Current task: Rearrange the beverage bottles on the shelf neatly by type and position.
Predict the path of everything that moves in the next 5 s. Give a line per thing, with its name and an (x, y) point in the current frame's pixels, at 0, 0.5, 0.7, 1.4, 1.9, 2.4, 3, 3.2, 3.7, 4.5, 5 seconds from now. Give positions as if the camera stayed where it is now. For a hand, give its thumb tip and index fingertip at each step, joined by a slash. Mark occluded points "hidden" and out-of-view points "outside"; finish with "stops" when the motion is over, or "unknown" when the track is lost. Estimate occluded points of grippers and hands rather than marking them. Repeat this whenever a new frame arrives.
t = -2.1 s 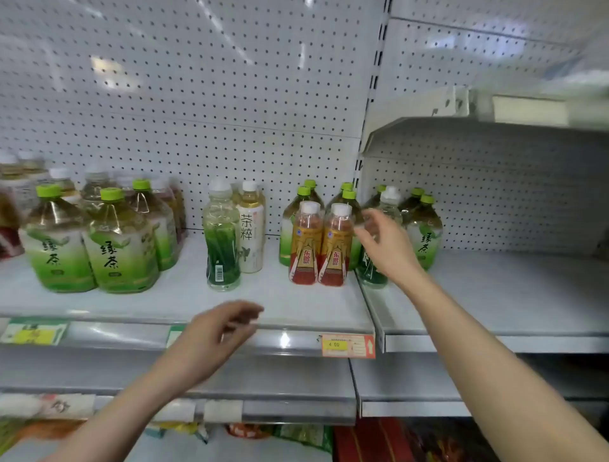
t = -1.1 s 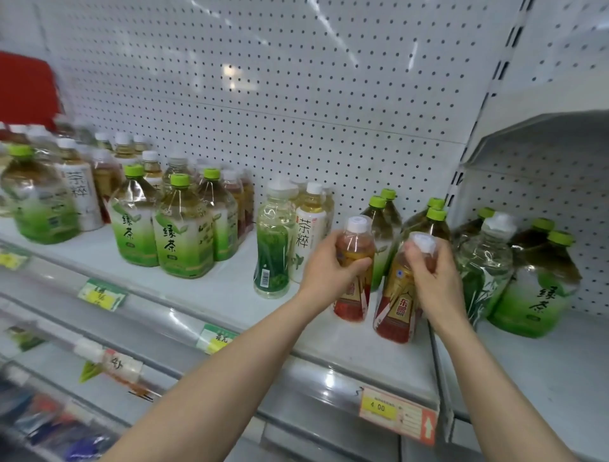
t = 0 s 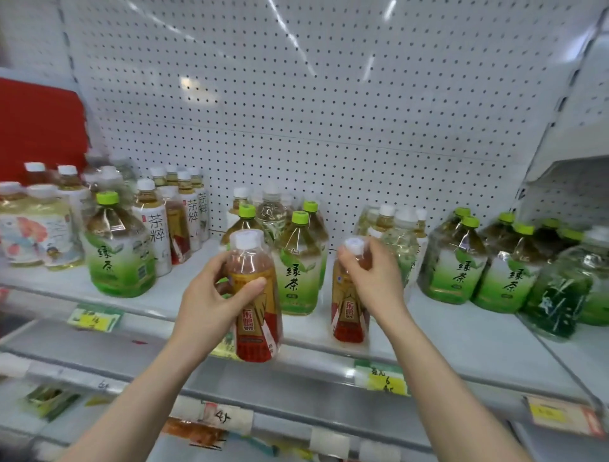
red and gold energy drink bottle: (253, 297) (254, 278) (251, 282) (250, 283) (234, 280) (204, 276) (233, 265) (282, 263) (312, 249) stops
red and gold energy drink bottle: (350, 293) (339, 265) (338, 257) (343, 248) stops
large green tea bottle: (297, 266) (297, 266) (297, 266) (325, 279) (357, 280) (357, 280) (357, 280) (357, 280) (357, 280) (362, 283) (444, 269)
large green tea bottle: (315, 243) (315, 243) (315, 243) (315, 243) (315, 243) (305, 266) (312, 281) (340, 295) (394, 323) (466, 322) (534, 303)
left hand: (263, 284)/(249, 254) (259, 266)/(248, 237) (263, 269)/(247, 243) (251, 272)/(251, 243) (234, 269)/(234, 241) (200, 264)/(202, 238) (240, 257)/(232, 225) (292, 253)/(281, 220) (322, 242)/(298, 222) (373, 300)/(349, 249) (444, 297)/(401, 235)
right hand: (343, 245)/(350, 248) (340, 220)/(356, 215) (339, 217)/(353, 216) (322, 241)/(357, 225) (304, 221)/(327, 194) (304, 221)/(319, 228) (313, 216)/(325, 229) (346, 221)/(350, 247) (410, 247)/(410, 273) (500, 254)/(495, 282) (550, 247)/(564, 255)

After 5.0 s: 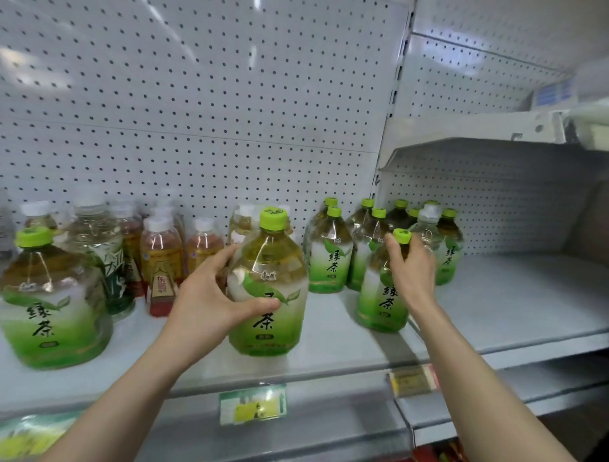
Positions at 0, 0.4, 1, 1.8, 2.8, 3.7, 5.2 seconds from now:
large green tea bottle: (268, 286) (353, 277) (368, 267) (385, 266) (385, 266) hidden hidden
large green tea bottle: (387, 283) (386, 272) (391, 267) (392, 269) (392, 269) hidden hidden
clear sports drink bottle with green label: (426, 238) (426, 238) (426, 238) (437, 271) (328, 284) outside outside
clear sports drink bottle with green label: (264, 255) (264, 255) (264, 255) (264, 255) (249, 291) outside outside
left hand: (285, 311)/(249, 241) (350, 288)/(313, 246) (356, 277)/(323, 242) (326, 280)/(317, 250) (267, 291)/(237, 268) outside outside
right hand: (391, 231)/(404, 235) (381, 233)/(397, 216) (381, 253)/(399, 218) (428, 237)/(435, 220) (314, 270)/(340, 230) outside outside

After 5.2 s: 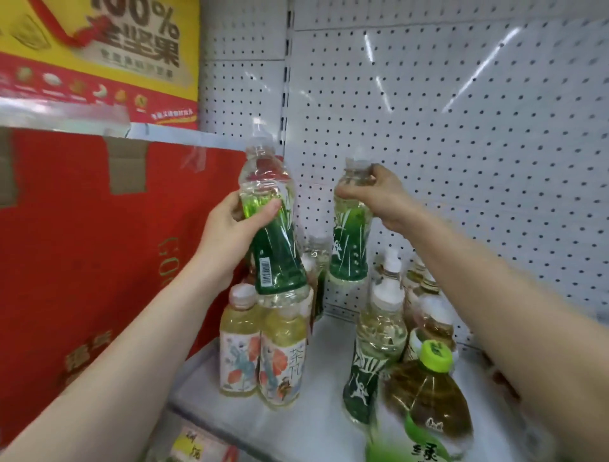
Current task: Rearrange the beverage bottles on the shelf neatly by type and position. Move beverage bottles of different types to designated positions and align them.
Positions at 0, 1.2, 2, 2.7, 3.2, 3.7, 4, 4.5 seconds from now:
clear sports drink bottle with green label: (352, 219) (318, 277) (318, 277) (318, 277) hidden hidden hidden hidden
clear sports drink bottle with green label: (272, 217) (325, 227) (337, 303) (340, 301) (340, 301) (340, 301) (340, 301) hidden
yellow tea bottle with floral label: (241, 341) (241, 341) (241, 341) (239, 341) (227, 374) outside outside outside
yellow tea bottle with floral label: (284, 354) (284, 354) (284, 354) (281, 349) (296, 392) outside outside hidden
left hand: (280, 205)/(271, 194) (329, 228)/(316, 190) (280, 295)/(285, 285) (260, 347)/(245, 316) (237, 375)/(237, 351) outside outside unknown
right hand: (334, 192)/(351, 176) (329, 156)/(338, 173) (338, 274)/(350, 259) (258, 353)/(292, 327) (284, 388)/(310, 355) outside outside unknown

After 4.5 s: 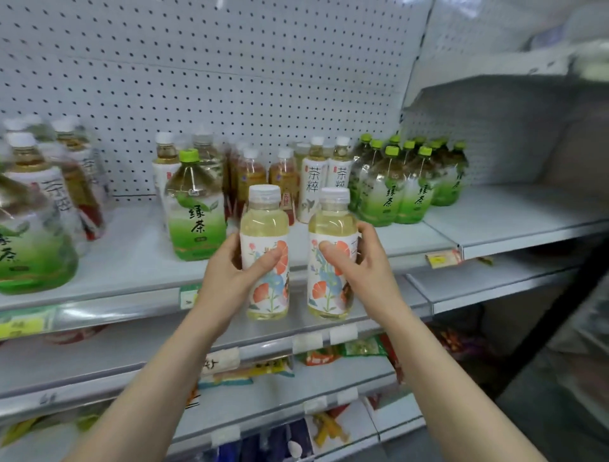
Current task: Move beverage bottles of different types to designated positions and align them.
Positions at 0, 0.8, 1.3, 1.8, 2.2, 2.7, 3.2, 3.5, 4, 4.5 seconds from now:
yellow tea bottle with floral label: (265, 253) (288, 205) (285, 206) (283, 207) (283, 208) (280, 209) (297, 195) (297, 195) (294, 202) (295, 202)
yellow tea bottle with floral label: (332, 253) (320, 203) (314, 201) (314, 201) (314, 201) (314, 201) (314, 201) (314, 201) (314, 200) (310, 188)
slim tea bottle with white label: (340, 171) (340, 171) (339, 178) (394, 193) (405, 188) (405, 188) (415, 188) (409, 187) (415, 174) (415, 174)
slim tea bottle with white label: (314, 180) (314, 180) (314, 180) (314, 180) (314, 180) (359, 193) (368, 184) stops
left hand: (280, 255)/(269, 237) (305, 205)/(273, 189) (300, 205)/(277, 191) (300, 208)/(272, 193) (300, 211)/(276, 192) (294, 217)/(268, 192) (339, 194)/(307, 165) (315, 191)/(295, 162) (300, 195)/(271, 168) (301, 199)/(280, 171)
right hand: (324, 249)/(338, 231) (314, 205)/(325, 181) (328, 158)/(338, 149) (381, 175)/(390, 169) (326, 141)/(335, 123) (365, 155)/(367, 144) (388, 175)/(410, 156) (383, 169)/(404, 160) (312, 186)/(304, 158) (300, 171)/(311, 147)

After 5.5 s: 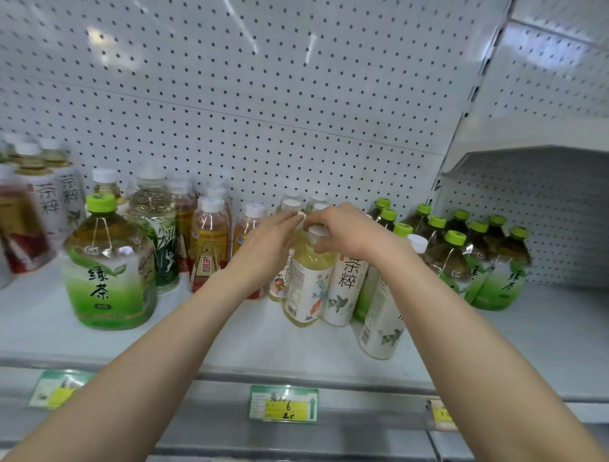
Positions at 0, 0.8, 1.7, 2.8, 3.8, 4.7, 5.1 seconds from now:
yellow tea bottle with floral label: (309, 276) (308, 270) (321, 257) stops
yellow tea bottle with floral label: (285, 267) (283, 258) (288, 252) stops
slim tea bottle with white label: (390, 305) (390, 305) (390, 305) (391, 307) outside outside outside
slim tea bottle with white label: (346, 278) (346, 278) (343, 276) (317, 296) outside outside outside
left hand: (290, 236)/(300, 213) (269, 248)/(290, 210) (272, 266)/(296, 215) (333, 288)/(304, 245) outside outside outside
right hand: (313, 248)/(305, 227) (307, 234)/(317, 221) (329, 228)/(334, 214) (358, 270)/(386, 243) outside outside outside/(13, 155)

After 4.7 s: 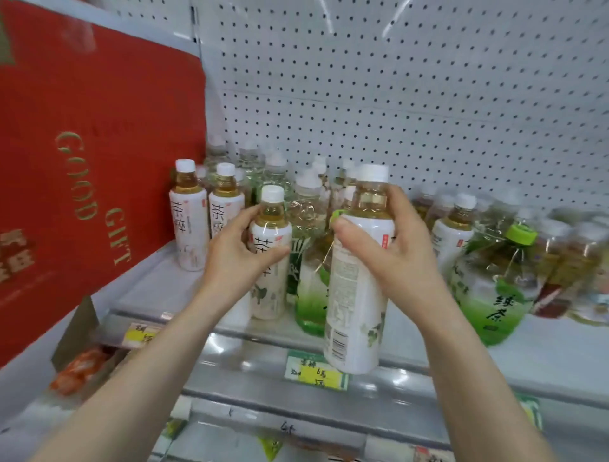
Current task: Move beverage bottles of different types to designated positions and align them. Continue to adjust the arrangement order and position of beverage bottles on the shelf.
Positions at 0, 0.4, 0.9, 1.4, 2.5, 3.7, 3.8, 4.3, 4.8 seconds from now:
slim tea bottle with white label: (360, 271) (402, 249) (382, 241) (386, 234) (386, 234) hidden hidden hidden hidden
slim tea bottle with white label: (269, 253) (266, 243) (266, 244) (265, 240) (265, 240) hidden hidden hidden hidden
large green tea bottle: (319, 278) (319, 278) (319, 278) (332, 276) (454, 275) outside outside outside outside
large green tea bottle: (495, 286) (495, 286) (495, 286) (495, 286) outside outside outside outside outside
left hand: (289, 246)/(263, 202) (283, 237)/(259, 199) (280, 241)/(255, 198) (348, 287)/(316, 230) (507, 321)/(449, 253) outside outside outside outside
right hand: (336, 225)/(355, 192) (388, 203)/(426, 189) (389, 209)/(404, 194) (475, 256)/(516, 243) outside outside outside outside outside

